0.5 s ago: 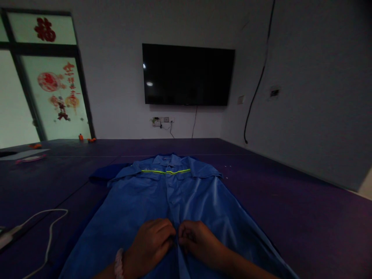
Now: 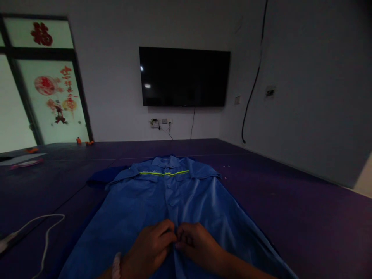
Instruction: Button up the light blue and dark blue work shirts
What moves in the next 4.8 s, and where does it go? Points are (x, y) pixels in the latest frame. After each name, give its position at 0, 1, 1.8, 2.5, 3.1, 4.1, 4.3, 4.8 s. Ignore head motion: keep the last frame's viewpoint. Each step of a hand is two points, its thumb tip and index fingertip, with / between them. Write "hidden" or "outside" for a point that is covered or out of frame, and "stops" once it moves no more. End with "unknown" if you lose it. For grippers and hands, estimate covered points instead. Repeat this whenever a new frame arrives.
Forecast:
right hand: (179, 249)/(177, 246) (178, 250)/(177, 246) (180, 242)/(178, 246) (182, 243)/(181, 253) (181, 238)/(179, 244) (181, 242)/(176, 241) (181, 240)/(175, 239) (181, 241)/(176, 249)

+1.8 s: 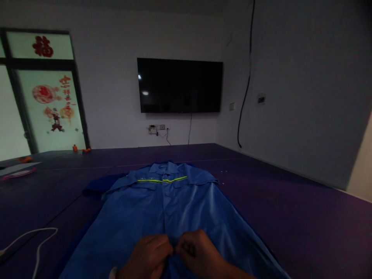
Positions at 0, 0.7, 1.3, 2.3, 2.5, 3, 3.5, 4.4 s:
left hand: (158, 257)/(169, 263) (161, 257)/(168, 262) (159, 255)/(169, 261) (160, 257)/(174, 258) (161, 258)/(173, 261) (163, 253)/(174, 257) (164, 251)/(175, 254) (169, 251)/(176, 254)
right hand: (178, 253)/(177, 258) (180, 254)/(180, 265) (180, 249)/(178, 256) (180, 253)/(174, 253) (179, 251)/(173, 249) (180, 252)/(175, 261) (177, 246)/(180, 266) (179, 249)/(179, 267)

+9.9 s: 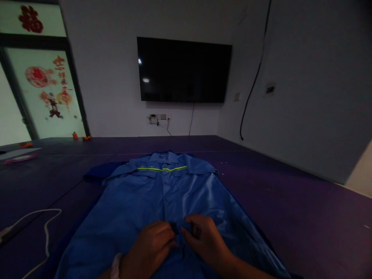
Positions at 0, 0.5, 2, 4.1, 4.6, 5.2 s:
right hand: (183, 230)/(183, 233) (183, 237)/(178, 237) (181, 245)/(181, 239) (186, 245)/(177, 240) (190, 242)/(177, 239) (188, 241)/(176, 241)

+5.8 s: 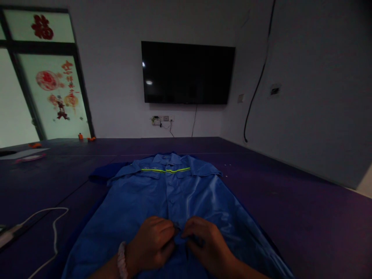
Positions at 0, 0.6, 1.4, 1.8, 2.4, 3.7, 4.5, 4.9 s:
left hand: (175, 241)/(173, 244) (179, 246)/(174, 243) (176, 240)/(172, 243) (175, 238)/(171, 244) (181, 247)/(172, 243) (178, 240)/(171, 245) stops

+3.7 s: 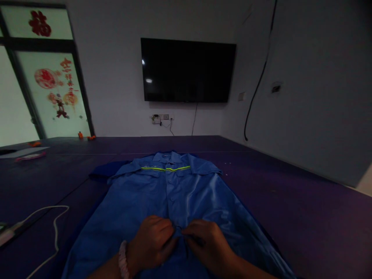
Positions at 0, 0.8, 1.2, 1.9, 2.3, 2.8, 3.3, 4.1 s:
right hand: (187, 237)/(178, 238) (187, 239)/(178, 239) (187, 239)/(179, 239) (185, 238)/(179, 240) (186, 241)/(180, 242) (183, 240)/(180, 243) (182, 252)/(177, 235) (191, 242)/(182, 237)

